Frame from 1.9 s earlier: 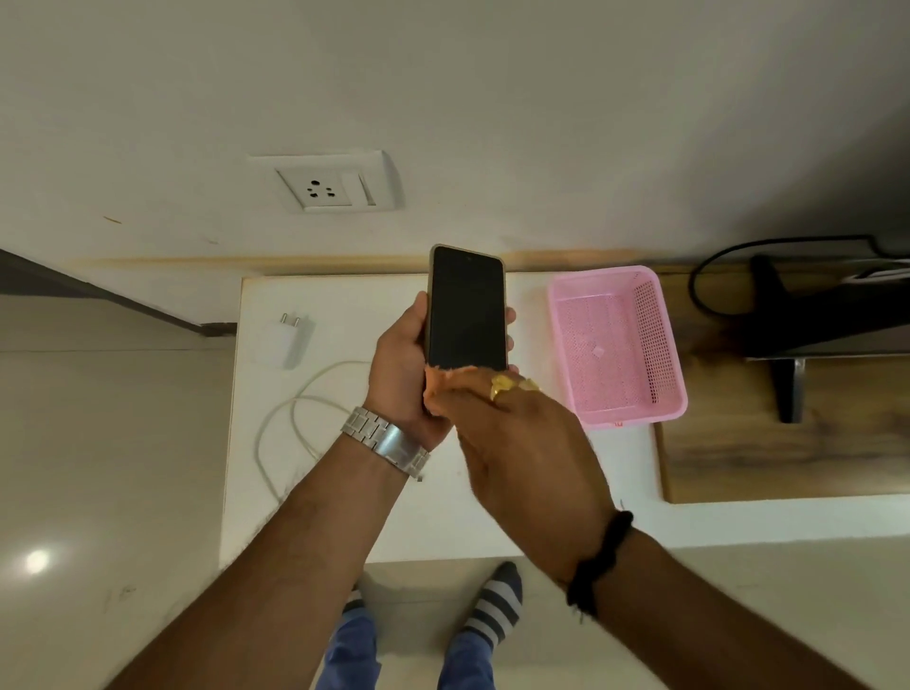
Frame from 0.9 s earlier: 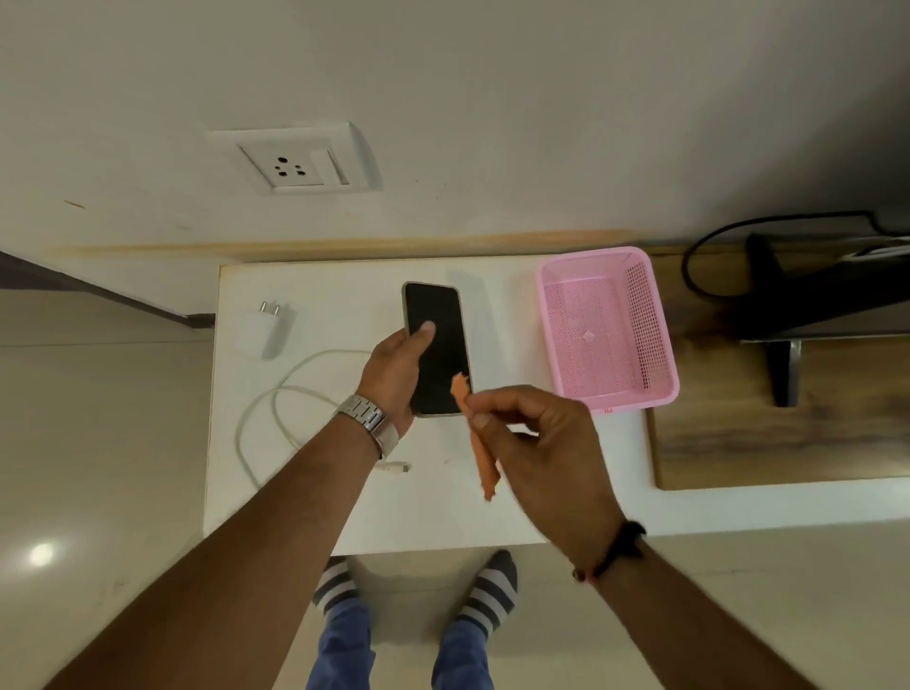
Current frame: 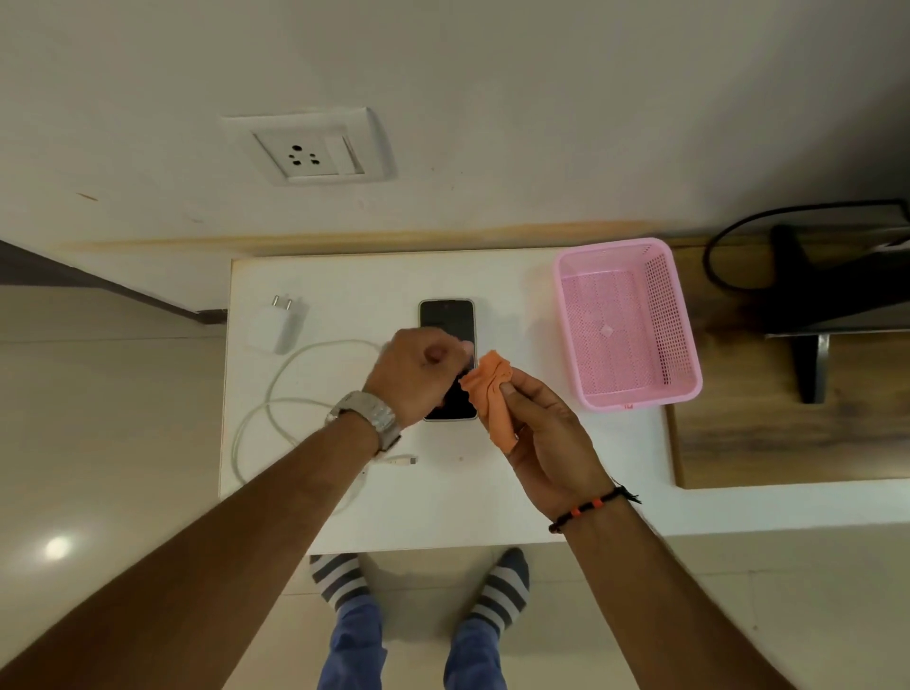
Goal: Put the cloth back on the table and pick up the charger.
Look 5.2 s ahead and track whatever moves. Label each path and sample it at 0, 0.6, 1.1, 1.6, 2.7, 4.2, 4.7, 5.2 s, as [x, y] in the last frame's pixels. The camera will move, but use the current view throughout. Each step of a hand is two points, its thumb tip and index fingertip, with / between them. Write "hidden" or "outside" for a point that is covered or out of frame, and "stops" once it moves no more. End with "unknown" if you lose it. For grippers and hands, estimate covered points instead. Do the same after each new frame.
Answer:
orange cloth: [492, 398] [489, 375] [509, 381] [533, 359] [439, 357] stops
white charger adapter: [273, 324] [273, 324] [273, 324] [273, 324] [273, 324] [208, 362] [165, 323] [162, 289]
white charging cable: [269, 401] [269, 401] [269, 401] [269, 401] [269, 401] [213, 425] [10, 477] [42, 489]
left hand: [471, 345]/[465, 359] [487, 345]/[484, 350] [507, 343]/[495, 351] [524, 309]/[527, 308] [216, 316]/[229, 317] [203, 352]/[212, 349] [134, 307]/[177, 307] [113, 268]/[174, 283]
right hand: [507, 393]/[496, 372] [515, 402]/[513, 391] [528, 403]/[514, 426] [531, 399]/[520, 408] [306, 343]/[303, 340] [335, 497]/[341, 508] [196, 403]/[192, 393] [165, 354]/[167, 353]

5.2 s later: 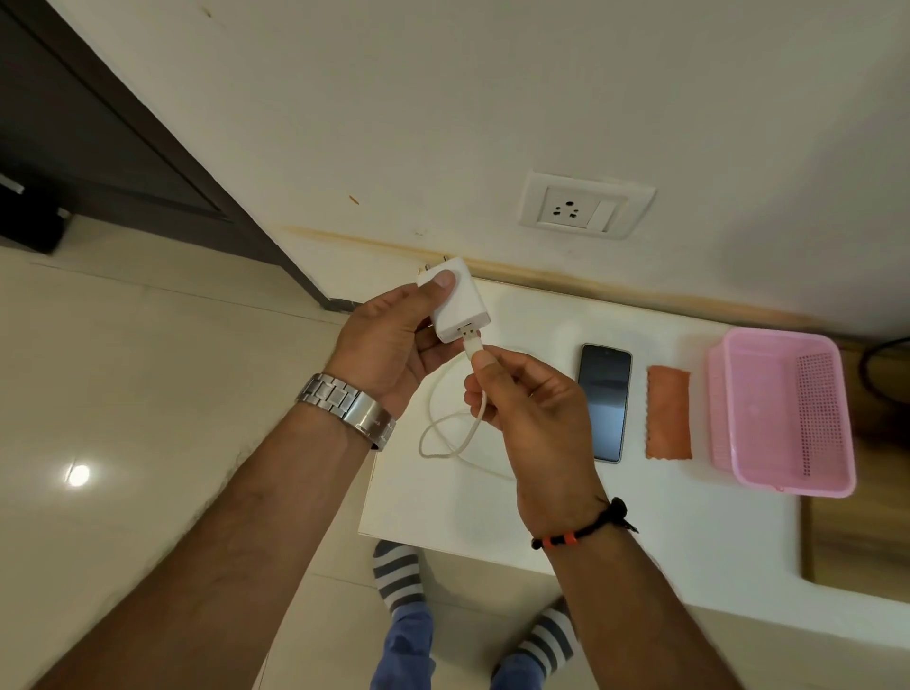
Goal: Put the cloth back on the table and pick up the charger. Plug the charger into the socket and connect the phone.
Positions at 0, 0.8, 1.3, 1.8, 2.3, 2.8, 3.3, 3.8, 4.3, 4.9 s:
white charger adapter: [456, 299] [466, 305] [542, 276] [561, 252] [562, 240] stops
white charging cable: [441, 452] [438, 443] [459, 400] [462, 375] [462, 375] [462, 375] [474, 371] [457, 357] [465, 365] [448, 362]
left hand: [449, 278]/[449, 293] [470, 291]/[464, 296] [525, 278]/[520, 273] [546, 256]/[538, 252] [547, 244]/[542, 244] [549, 226]/[539, 234] [477, 368]/[474, 385] [459, 269]/[461, 273] [465, 362]/[487, 377] [339, 316]/[363, 320]
right hand: [483, 358]/[474, 356] [492, 346]/[483, 347] [563, 283]/[557, 277] [571, 264]/[572, 259] [576, 247]/[575, 249] [574, 239]/[574, 242] [509, 355]/[486, 351] [472, 386]/[450, 391] [477, 308]/[448, 336] [601, 336]/[585, 343]

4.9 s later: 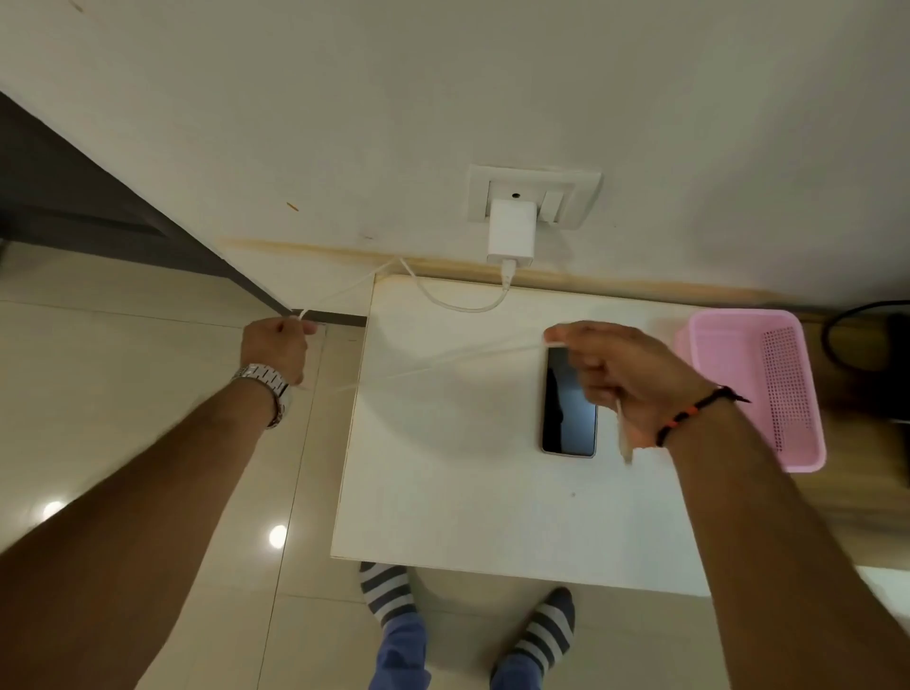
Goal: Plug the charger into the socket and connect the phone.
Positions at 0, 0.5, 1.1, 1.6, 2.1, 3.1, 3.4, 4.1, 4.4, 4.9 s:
black smartphone: [569, 403] [569, 403] [569, 403] [649, 410] [623, 378] [506, 364] [500, 360] [488, 371] [478, 382] [461, 353]
white charging cable: [405, 371] [413, 331] [344, 424] [365, 426] [438, 434] [473, 548] [472, 546] [427, 559] [397, 575] [366, 548]
left hand: [291, 331]/[318, 333] [340, 353]/[329, 335] [509, 360]/[517, 360] [564, 373]/[552, 392] [525, 343]/[517, 348] [459, 334]/[459, 341] [458, 333]/[457, 336] [467, 344]/[467, 342] [458, 362]/[463, 363] [434, 353]/[449, 350]
right hand: [559, 332]/[544, 341] [548, 322]/[534, 317] [611, 373]/[583, 380] [614, 384]/[589, 393] [647, 372]/[614, 360] [517, 404]/[494, 427] [516, 402]/[496, 428] [515, 409]/[503, 414] [491, 391]/[484, 374] [480, 361]/[489, 350]

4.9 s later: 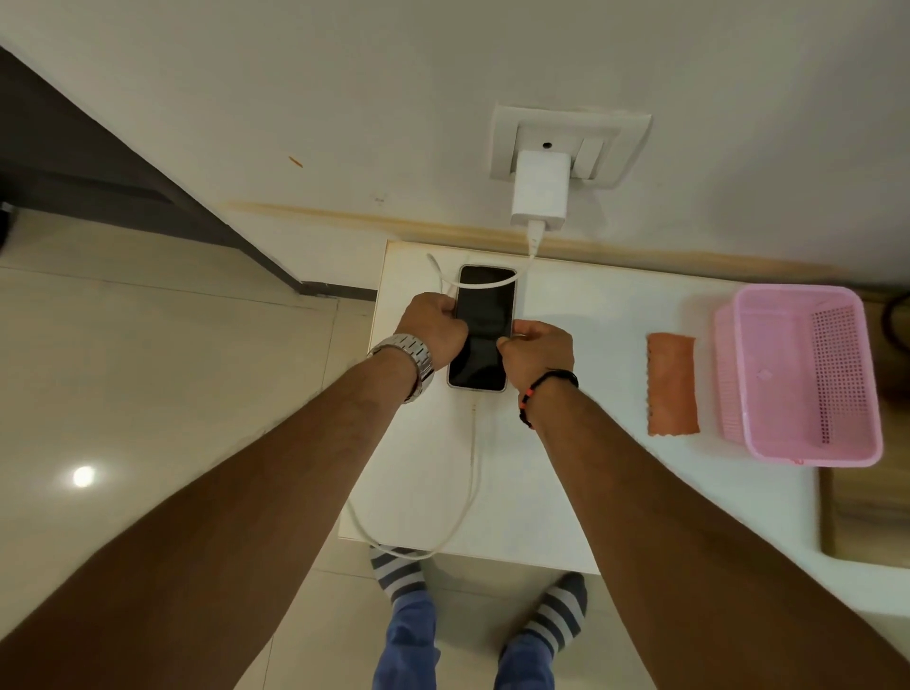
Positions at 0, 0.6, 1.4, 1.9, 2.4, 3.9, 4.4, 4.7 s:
left hand: [452, 328]/[468, 325] [447, 330]/[460, 335] [446, 332]/[463, 329] [443, 356]/[448, 345] [444, 357]/[449, 343] [461, 352]/[443, 350] [462, 353]/[446, 351] [425, 309]/[422, 330]
right hand: [501, 337]/[510, 326] [508, 328]/[517, 317] [522, 347]/[514, 350] [474, 408]/[484, 425] [481, 401]/[484, 408] [484, 399]/[489, 409] [482, 398]/[488, 406] [518, 353]/[518, 356]

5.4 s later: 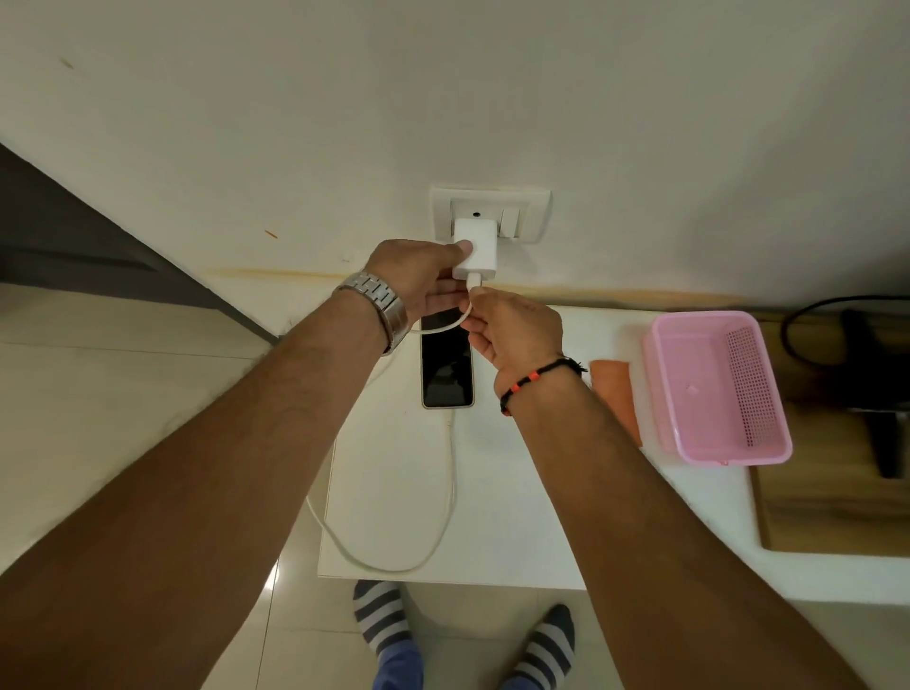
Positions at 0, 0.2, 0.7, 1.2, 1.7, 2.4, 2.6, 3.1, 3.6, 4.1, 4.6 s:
white charging cable: [333, 541] [332, 535] [317, 525] [317, 525] [317, 525] [317, 525] [317, 525] [317, 525] [317, 525] [317, 525] [302, 494]
left hand: [474, 251]/[465, 261] [475, 253]/[462, 263] [376, 236]/[386, 254] [345, 315]/[363, 333] [365, 304]/[357, 286] [386, 285]/[387, 247] [384, 287]/[385, 250] [382, 290]/[385, 254] [369, 303]/[381, 264] [374, 343]/[366, 333] [342, 390]/[331, 386]
right hand: [473, 293]/[471, 295] [471, 295]/[470, 295] [532, 273]/[518, 272] [536, 245]/[517, 234] [522, 308]/[510, 283] [520, 296]/[512, 265] [522, 297]/[514, 265] [519, 293]/[510, 264] [515, 292]/[506, 266] [458, 336]/[453, 314] [434, 327]/[430, 323]

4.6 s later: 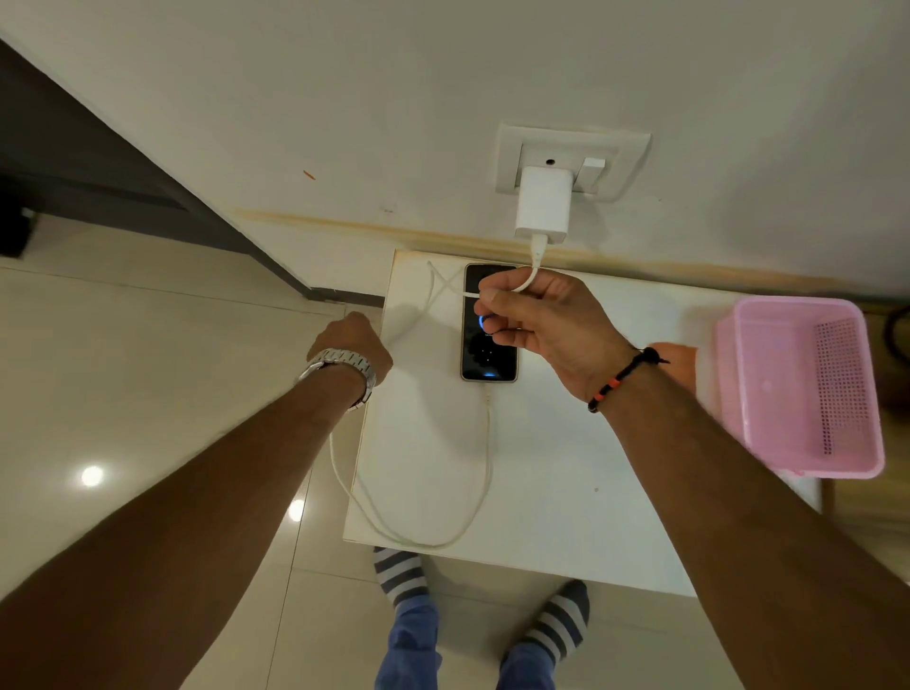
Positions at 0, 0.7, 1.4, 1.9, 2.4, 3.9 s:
orange cloth: [678, 367] [678, 367] [678, 367] [678, 367] [678, 367] [771, 413]
white charging cable: [338, 477] [365, 399] [362, 409] [361, 426] [364, 430] [465, 291]
left hand: [377, 354]/[366, 349] [377, 267]/[392, 270] [460, 413]/[453, 415] [456, 460]/[451, 467] [467, 463]/[457, 469] [704, 363]/[701, 355]
right hand: [489, 297]/[483, 291] [492, 293]/[489, 281] [484, 430]/[498, 441] [465, 425]/[470, 431] [466, 428]/[472, 435] [688, 434]/[702, 441]

